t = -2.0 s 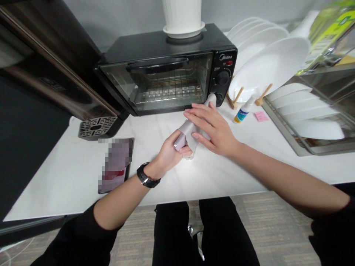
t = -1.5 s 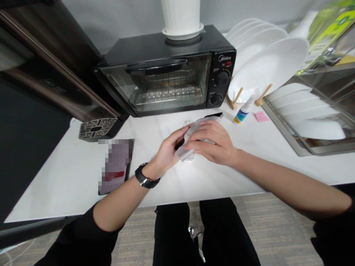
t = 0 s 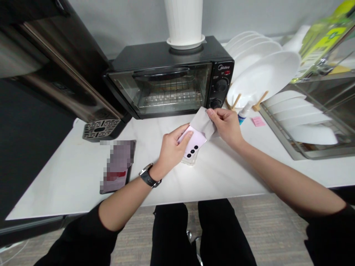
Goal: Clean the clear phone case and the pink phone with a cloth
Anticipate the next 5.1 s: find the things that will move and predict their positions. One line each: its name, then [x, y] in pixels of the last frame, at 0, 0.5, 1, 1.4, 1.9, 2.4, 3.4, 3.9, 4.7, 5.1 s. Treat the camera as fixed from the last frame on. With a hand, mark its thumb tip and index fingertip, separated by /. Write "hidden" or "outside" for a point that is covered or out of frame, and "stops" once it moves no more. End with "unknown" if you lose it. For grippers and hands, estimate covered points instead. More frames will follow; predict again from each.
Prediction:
pink phone: [194, 138] [193, 137] [189, 132] [190, 133] [193, 138] [193, 140] [193, 138] [192, 138] [195, 139] [191, 137]
left hand: [192, 132]/[194, 124] [192, 132]/[194, 125] [188, 127]/[190, 122] [189, 127]/[191, 122] [192, 131]/[194, 125] [193, 133]/[195, 127] [192, 132]/[193, 125] [192, 131]/[191, 124] [194, 133]/[191, 122] [189, 128]/[185, 118]
right hand: [206, 110]/[207, 121] [205, 112]/[203, 119] [203, 115]/[200, 113] [203, 115]/[200, 111] [204, 114]/[204, 122] [201, 118]/[201, 122] [201, 117]/[202, 121] [200, 119]/[200, 119] [205, 113]/[208, 129] [202, 115]/[201, 124]

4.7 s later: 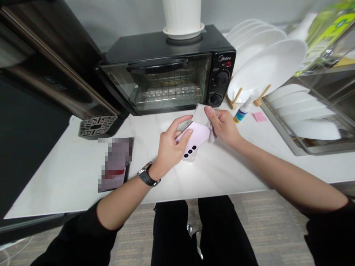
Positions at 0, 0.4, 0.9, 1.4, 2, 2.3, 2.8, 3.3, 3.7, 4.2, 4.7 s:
pink phone: [195, 136] [190, 133] [193, 134] [194, 134] [193, 131] [190, 130] [187, 127] [189, 127] [183, 125] [183, 126] [184, 129]
grey cleaning cloth: [203, 118] [199, 116] [202, 119] [202, 117] [206, 115] [203, 118] [202, 116] [204, 108] [202, 116] stops
left hand: [193, 130]/[190, 117] [188, 124]/[184, 114] [191, 127]/[187, 116] [193, 127]/[186, 114] [193, 126]/[193, 132] [194, 126]/[190, 133] [188, 121]/[187, 128] [189, 123]/[183, 134] [185, 120]/[179, 133] [184, 120]/[181, 131] [187, 122]/[181, 133]
right hand: [205, 108]/[208, 125] [202, 110]/[201, 120] [200, 111]/[202, 123] [204, 108]/[203, 121] [208, 104]/[208, 120] [202, 110]/[204, 117] [202, 110]/[201, 115] [208, 108]/[201, 102] [207, 108]/[201, 108] [204, 110]/[203, 113] [203, 112]/[204, 114]

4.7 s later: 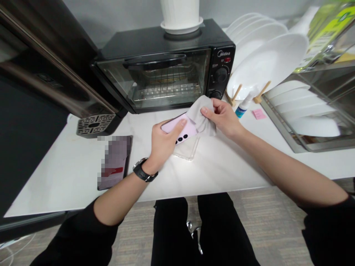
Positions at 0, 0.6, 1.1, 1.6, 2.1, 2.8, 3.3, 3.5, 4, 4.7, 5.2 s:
pink phone: [183, 127] [184, 128] [182, 126] [182, 128] [185, 122] [179, 116] stops
grey cleaning cloth: [200, 115] [204, 117] [199, 113] [201, 115] [204, 113] [201, 114] [205, 113] [206, 110] [207, 111] [206, 112] [203, 112]
left hand: [185, 119]/[180, 131] [188, 121]/[184, 131] [183, 118]/[183, 124] [187, 121]/[185, 125] [196, 128]/[197, 121] [184, 118]/[181, 115] [188, 121]/[185, 118] [185, 119]/[183, 117] stops
right hand: [201, 109]/[203, 112] [206, 103]/[211, 118] [200, 108]/[205, 119] [199, 109]/[199, 115] [201, 108]/[205, 108] [203, 106]/[198, 109] [203, 106]/[205, 112] [205, 103]/[203, 112] [206, 104]/[204, 106] [202, 105]/[213, 117] [201, 106]/[209, 119]

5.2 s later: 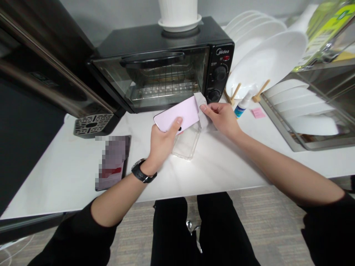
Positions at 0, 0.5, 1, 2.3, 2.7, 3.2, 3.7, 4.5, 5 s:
pink phone: [179, 116] [179, 118] [181, 132] [180, 131] [182, 129] [179, 133] [181, 137] [185, 139] [185, 140]
grey cleaning cloth: [202, 111] [200, 96] [187, 129] [188, 134] [193, 125] [187, 136] [183, 139] [188, 132] [186, 140]
left hand: [184, 117]/[180, 116] [187, 121]/[184, 122] [189, 132]/[182, 141] [189, 131]/[181, 141] [190, 130]/[181, 140] [188, 134]/[179, 144] [188, 139]/[179, 145] [191, 136]/[185, 146] [193, 139]/[185, 147]
right hand: [200, 105]/[208, 118] [199, 116]/[204, 86] [195, 127]/[177, 114] [183, 156]/[174, 116] [185, 147]/[181, 109] [184, 155]/[176, 120] [184, 161]/[173, 126] [191, 134]/[180, 131] [189, 145]/[175, 130]

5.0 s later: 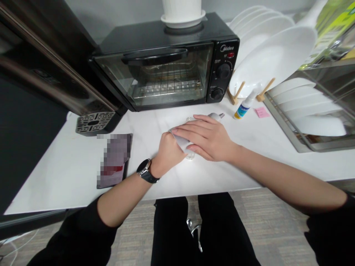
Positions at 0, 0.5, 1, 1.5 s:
grey cleaning cloth: [187, 139] [187, 132] [193, 130] [202, 127]
left hand: [194, 138]/[186, 146] [196, 138]/[185, 146] [196, 138]/[190, 140] [198, 137]/[194, 135]
right hand: [190, 145]/[176, 129] [191, 144]/[177, 127] [197, 137]/[184, 125] [202, 130]/[193, 123]

